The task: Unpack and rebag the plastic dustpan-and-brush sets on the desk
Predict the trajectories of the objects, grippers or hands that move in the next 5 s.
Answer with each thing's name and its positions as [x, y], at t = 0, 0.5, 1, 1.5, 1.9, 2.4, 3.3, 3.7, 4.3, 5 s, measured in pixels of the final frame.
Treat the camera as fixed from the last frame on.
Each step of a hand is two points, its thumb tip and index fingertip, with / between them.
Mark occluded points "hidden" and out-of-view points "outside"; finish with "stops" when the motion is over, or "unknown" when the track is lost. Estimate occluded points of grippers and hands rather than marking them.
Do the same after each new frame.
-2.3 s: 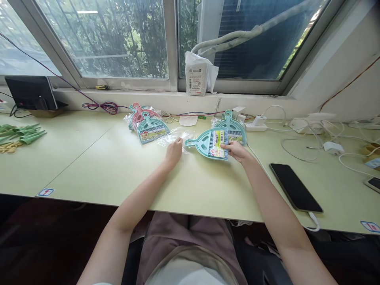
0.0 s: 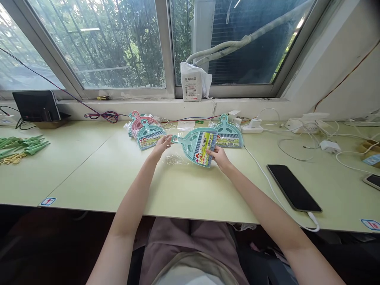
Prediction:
teal dustpan-and-brush set: [197, 146] [197, 144] [198, 142] [202, 140] [204, 141] [199, 140] [199, 142] [191, 142] [195, 144] [196, 144]
clear plastic bag: [177, 149] [180, 141] [187, 135] [199, 135] [203, 137] [199, 137] [199, 141] [191, 143] [195, 144] [196, 144]
left hand: [172, 136]/[173, 135] [164, 135]/[174, 134] [159, 131]/[180, 134] [205, 154]/[200, 150] [205, 157]/[203, 153] [201, 156]/[197, 149] [201, 152]/[199, 149] [189, 152]/[189, 146] [190, 154]/[192, 152] [193, 155]/[193, 151]
right hand: [204, 149]/[205, 147] [205, 149]/[205, 146] [206, 147]/[206, 144] [207, 147]/[208, 145] [218, 140]/[214, 143] [210, 142]/[208, 142] [207, 148]/[208, 145] [208, 148]/[205, 147] [212, 145]/[212, 147] [210, 146]/[210, 140]

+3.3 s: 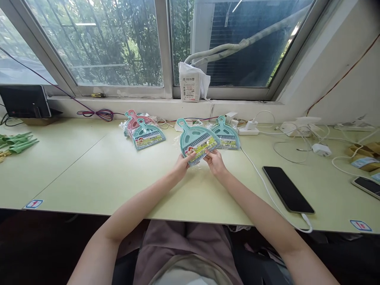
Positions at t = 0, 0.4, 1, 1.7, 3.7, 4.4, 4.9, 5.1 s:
teal dustpan-and-brush set: [197, 142] [189, 143] [193, 145] [193, 146] [199, 140] [194, 141] stops
clear plastic bag: [197, 142] [189, 144] [193, 145] [193, 146] [199, 140] [194, 141] stops
left hand: [198, 153]/[196, 150] [186, 152]/[186, 146] [187, 155]/[189, 152] [191, 156]/[191, 152] [189, 147]/[187, 147] [192, 150]/[175, 135] [184, 145]/[175, 129] [182, 145]/[177, 132]
right hand: [204, 149]/[206, 146] [206, 149]/[203, 148] [210, 146]/[210, 148] [208, 147]/[208, 141] [206, 147]/[212, 138] [203, 149]/[211, 139] [204, 148]/[208, 139] [205, 149]/[207, 140]

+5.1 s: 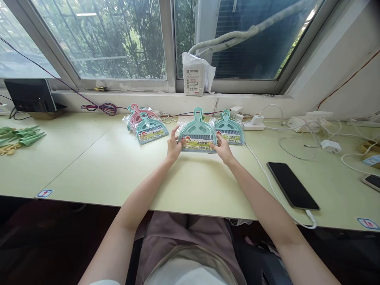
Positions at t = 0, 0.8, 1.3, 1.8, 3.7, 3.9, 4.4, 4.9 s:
teal dustpan-and-brush set: [197, 135] [234, 133] [236, 140] stops
clear plastic bag: [197, 135] [234, 133] [236, 140] stops
teal dustpan: [150, 129] [150, 128] [180, 139] [196, 149] [198, 142] [199, 140] [178, 133] [200, 143]
teal hand brush: [150, 127] [149, 126] [179, 137] [195, 147] [198, 140] [199, 139] [178, 133] [203, 140]
colorful paper label: [152, 135] [152, 134] [184, 144] [195, 158] [206, 148] [206, 147] [210, 162] [206, 171]
clear plastic bag: [151, 131] [150, 128] [181, 139] [196, 151] hidden [148, 131] [150, 134] [150, 134]
left hand: [184, 140]/[179, 126] [160, 138]/[157, 130] [178, 150]/[181, 149] [190, 147]/[179, 138] unknown
right hand: [207, 144]/[210, 135] [242, 141]/[252, 129] [202, 154]/[196, 150] [197, 162]/[195, 157] [207, 144]/[211, 143] [207, 144]/[211, 143] [208, 157]/[209, 139] [201, 146]/[203, 144]

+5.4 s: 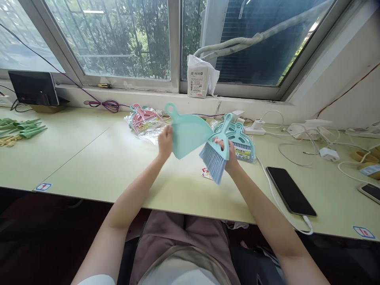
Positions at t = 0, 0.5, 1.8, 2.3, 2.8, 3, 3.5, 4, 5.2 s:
teal dustpan: [189, 134] [180, 161] [184, 148] [200, 159] [200, 161] [200, 160] [188, 143] [187, 143] [195, 151]
teal hand brush: [217, 150] [212, 170] [198, 157] [200, 158] [200, 160] [200, 159] [188, 143] [187, 143] [195, 149]
colorful paper label: [207, 173] [207, 173] [207, 173] [207, 173] [207, 173] [207, 173] [222, 170] [223, 176] [201, 156]
left hand: [173, 127]/[177, 130] [181, 147]/[173, 151] [184, 135]/[186, 138] [201, 148]/[200, 147] [201, 149]/[197, 153] [202, 149]/[198, 149] [186, 146]/[184, 140] [185, 147]/[182, 140] [193, 157]/[194, 148]
right hand: [215, 139]/[214, 145] [206, 160]/[211, 161] [207, 149]/[204, 147] [203, 146]/[203, 146] [202, 148]/[202, 148] [202, 147]/[201, 148] [222, 162]/[220, 156] [219, 171]/[217, 161] [206, 151]/[209, 150]

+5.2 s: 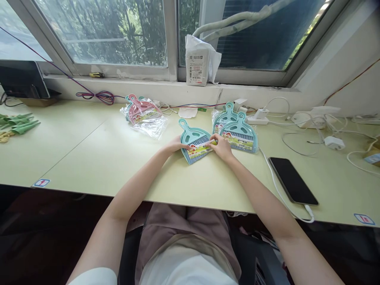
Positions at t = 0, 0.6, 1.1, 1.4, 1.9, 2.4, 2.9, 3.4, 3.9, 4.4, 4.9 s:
teal dustpan: [195, 142] [194, 143] [195, 142] [193, 136] [198, 134] [203, 134] [203, 137] [207, 133] [201, 136] [203, 139] [201, 141]
teal hand brush: [194, 140] [194, 140] [195, 140] [192, 135] [198, 131] [202, 132] [202, 135] [206, 131] [200, 134] [203, 137] [201, 140]
colorful paper label: [201, 148] [198, 150] [199, 149] [199, 142] [207, 140] [210, 140] [210, 141] [214, 137] [209, 139] stops
clear plastic bag: [152, 125] [152, 125] [152, 125] [152, 125] [152, 125] [160, 124] [179, 138] [177, 129] [164, 133] [162, 130] [166, 130]
left hand: [193, 149]/[193, 140] [193, 149]/[192, 140] [193, 148]/[192, 139] [192, 143]/[189, 132] [196, 139]/[191, 129] [166, 136]/[172, 137] [170, 137]/[173, 133] [173, 136]/[173, 138] [170, 135]/[169, 137] [168, 131]/[167, 133] [172, 132]/[171, 135]
right hand: [206, 143]/[209, 142] [204, 142]/[208, 140] [213, 137]/[212, 136] [214, 135]/[218, 129] [203, 140]/[209, 137] [207, 139]/[214, 136] [208, 140]/[213, 137] [211, 137]/[217, 133] [205, 139]/[212, 135] stops

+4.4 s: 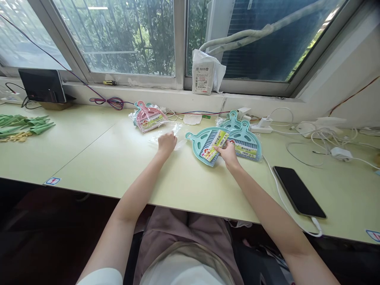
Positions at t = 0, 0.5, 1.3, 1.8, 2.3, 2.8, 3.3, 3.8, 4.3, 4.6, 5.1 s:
teal dustpan: [208, 145] [206, 147] [210, 143] [209, 144] [208, 142] [211, 137] [209, 135] [208, 133] [212, 131] [210, 132] [208, 134]
teal hand brush: [207, 143] [205, 146] [209, 142] [208, 143] [207, 141] [211, 134] [209, 133] [208, 131] [212, 130] [210, 131] [208, 133]
colorful paper label: [216, 146] [215, 147] [218, 142] [217, 143] [216, 143] [219, 140] [219, 142] [218, 142] [222, 141] [220, 142] [218, 142]
clear plastic bag: [169, 135] [172, 135] [174, 135] [175, 136] [182, 128] [193, 127] [197, 127] [199, 118] [207, 121] [208, 123] [206, 125]
left hand: [174, 137]/[173, 138] [178, 138]/[177, 140] [177, 138]/[180, 137] [183, 144]/[182, 145] [190, 149]/[192, 134] [194, 148]/[204, 141] [204, 151]/[211, 137] [185, 126]/[185, 122] [207, 144]/[207, 140] [210, 148]/[198, 139] [208, 147]/[191, 135]
right hand: [211, 147]/[218, 142] [210, 148]/[216, 143] [214, 143]/[220, 140] stops

